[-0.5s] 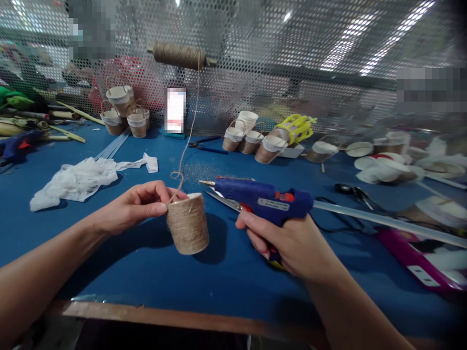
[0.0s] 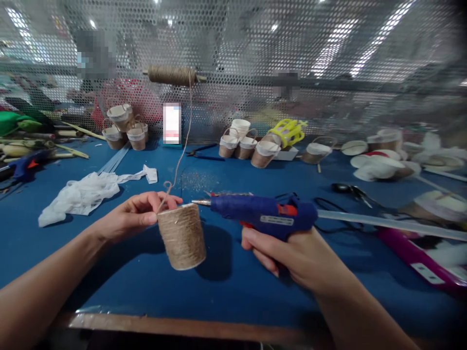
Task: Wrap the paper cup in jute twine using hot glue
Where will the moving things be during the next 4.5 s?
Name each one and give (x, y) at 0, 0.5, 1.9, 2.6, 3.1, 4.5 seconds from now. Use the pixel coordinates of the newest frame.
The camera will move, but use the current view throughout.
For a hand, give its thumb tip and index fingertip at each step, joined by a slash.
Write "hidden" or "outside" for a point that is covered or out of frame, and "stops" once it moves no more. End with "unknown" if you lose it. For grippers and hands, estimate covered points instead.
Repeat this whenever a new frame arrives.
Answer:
twine-wrapped paper cup: (182, 237) (176, 223) (175, 249) (173, 259) (174, 243) (178, 261)
blue hot glue gun: (267, 215) (248, 190) (238, 192) stops
jute twine strand: (182, 153) (182, 153) (175, 162) (179, 165) stops
left hand: (160, 216)/(157, 220) (165, 214)/(164, 218) (173, 228)/(169, 232) (171, 235)/(168, 239) (174, 225)/(171, 229) (174, 237)/(175, 235)
right hand: (241, 226)/(250, 248) (236, 198)/(239, 197) (194, 218)/(197, 226) (196, 230)/(200, 234) (199, 238)/(202, 244) (198, 235)/(194, 240)

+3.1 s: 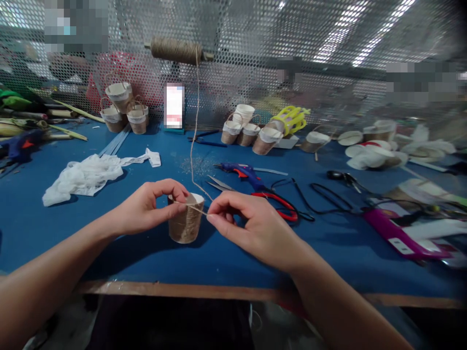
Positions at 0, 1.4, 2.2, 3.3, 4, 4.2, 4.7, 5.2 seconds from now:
twine-wrapped paper cup: (185, 220) (191, 235) (188, 239) (189, 236) (191, 235) (192, 235) stops
jute twine strand: (193, 144) (192, 146) (190, 149) (189, 149) (191, 149) (198, 149) stops
left hand: (185, 203)/(182, 208) (187, 214)/(186, 213) (197, 213)/(189, 223) (191, 196)/(190, 213) (202, 211)/(193, 223) (199, 208)/(189, 220) (197, 208)/(189, 222) (203, 210)/(193, 221)
right hand: (210, 215)/(213, 221) (209, 212)/(205, 217) (205, 218)/(204, 226) (207, 216)/(205, 222) (211, 210)/(204, 213) (215, 206)/(209, 212) (213, 210)/(210, 220) (210, 212)/(210, 223)

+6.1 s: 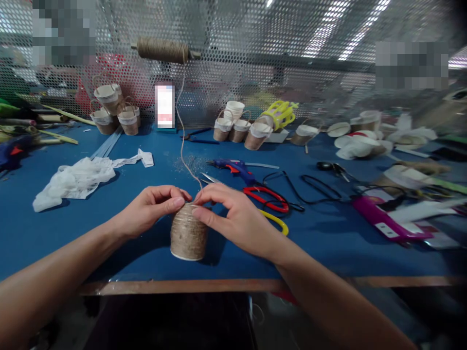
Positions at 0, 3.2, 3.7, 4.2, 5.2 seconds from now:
twine-wrapped paper cup: (188, 232) (190, 197) stops
blue hot glue gun: (239, 169) (247, 206) stops
jute twine strand: (182, 144) (185, 133) stops
left hand: (186, 199)/(179, 211) (176, 191)/(180, 195) stops
right hand: (194, 210)/(197, 212) (242, 219)/(220, 225) unknown

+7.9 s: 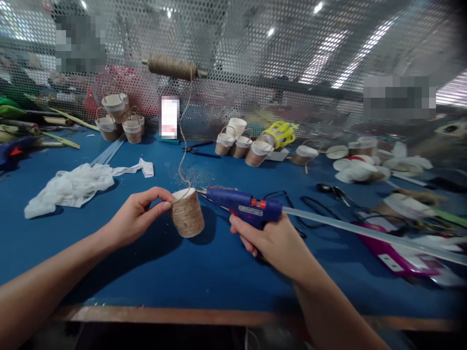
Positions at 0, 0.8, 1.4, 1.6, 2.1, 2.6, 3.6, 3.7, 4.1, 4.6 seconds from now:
twine-wrapped paper cup: (188, 214) (187, 234) (183, 245) (182, 244) (181, 243) (183, 245) (187, 249) (186, 248) (187, 248) (190, 252)
blue hot glue gun: (247, 207) (233, 182) (233, 187) stops
jute twine strand: (185, 145) (185, 145) (193, 148) (192, 150) (195, 152) (196, 152) (196, 155) (195, 155) (196, 156) (208, 158)
left hand: (168, 203)/(172, 207) (168, 210)/(170, 215) (172, 218)/(172, 225) (173, 217)/(172, 223) (173, 218)/(174, 224) (173, 220)/(174, 228) (180, 231)/(183, 222) (186, 235)/(185, 229) (188, 231)/(184, 236) (186, 226)/(179, 230)
right hand: (230, 216)/(236, 232) (227, 176)/(228, 175) (200, 202)/(208, 214) (207, 211)/(214, 222) (210, 219)/(217, 233) (207, 218)/(212, 228) (202, 222)/(203, 233) (200, 224)/(200, 234) (201, 223)/(196, 228) (212, 216)/(216, 226)

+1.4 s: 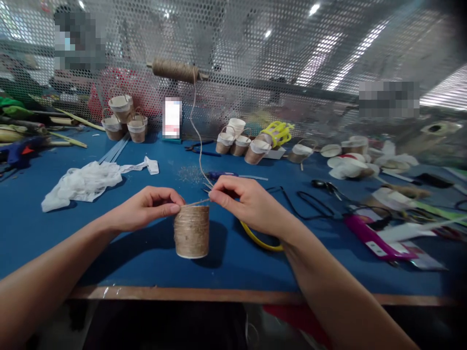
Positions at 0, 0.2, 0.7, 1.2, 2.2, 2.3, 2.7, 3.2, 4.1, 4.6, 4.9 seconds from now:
twine-wrapped paper cup: (192, 231) (192, 231) (190, 230) (192, 231) (196, 236) (195, 235) (196, 234) (198, 238) (200, 237) (200, 237) (204, 243)
jute twine strand: (201, 145) (200, 146) (203, 148) (203, 149) (203, 151) (201, 152) (203, 152) (214, 153) (213, 153) (212, 154) (219, 155)
left hand: (182, 208)/(181, 214) (183, 207)/(181, 213) (182, 208)/(183, 214) (183, 210)/(184, 217) (189, 220)/(191, 213) (195, 223)/(193, 218) (196, 219)/(193, 224) (194, 215)/(188, 219) (194, 221)/(191, 223) (201, 223)/(196, 229) (196, 219)/(190, 224)
right hand: (207, 193)/(214, 204) (214, 201)/(219, 211) (216, 208)/(223, 220) (213, 208)/(218, 217) (208, 211)/(210, 221) (206, 213)/(206, 223) (207, 213)/(203, 218) (218, 206)/(221, 214) (211, 219)/(211, 225) (209, 221)/(206, 225) (225, 202)/(214, 200)

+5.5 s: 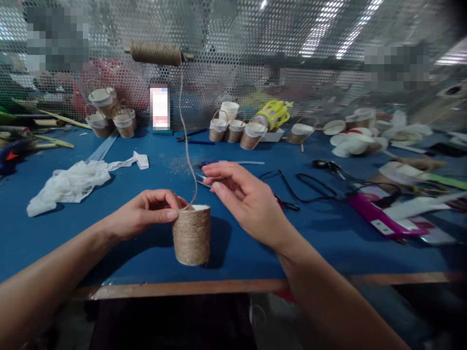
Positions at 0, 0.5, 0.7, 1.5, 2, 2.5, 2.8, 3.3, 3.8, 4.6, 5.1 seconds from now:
twine-wrapped paper cup: (192, 235) (175, 204) (176, 203) (173, 194) stops
blue hot glue gun: (224, 168) (224, 168) (226, 165) (229, 193) (231, 196) (231, 191) (232, 193) (230, 190) (234, 192) (229, 198) (230, 189)
left hand: (181, 212)/(174, 218) (170, 198)/(165, 203) (171, 198)/(166, 202) (167, 186)/(165, 192) stops
right hand: (215, 184)/(208, 177) (225, 170)/(227, 169) (227, 169)/(229, 165) (214, 206)/(217, 215) (217, 212)/(216, 220) (216, 203)/(222, 216) (216, 207)/(221, 218) (215, 205)/(222, 217) (217, 206)/(222, 218) (214, 216)/(213, 223) (216, 202)/(221, 214)

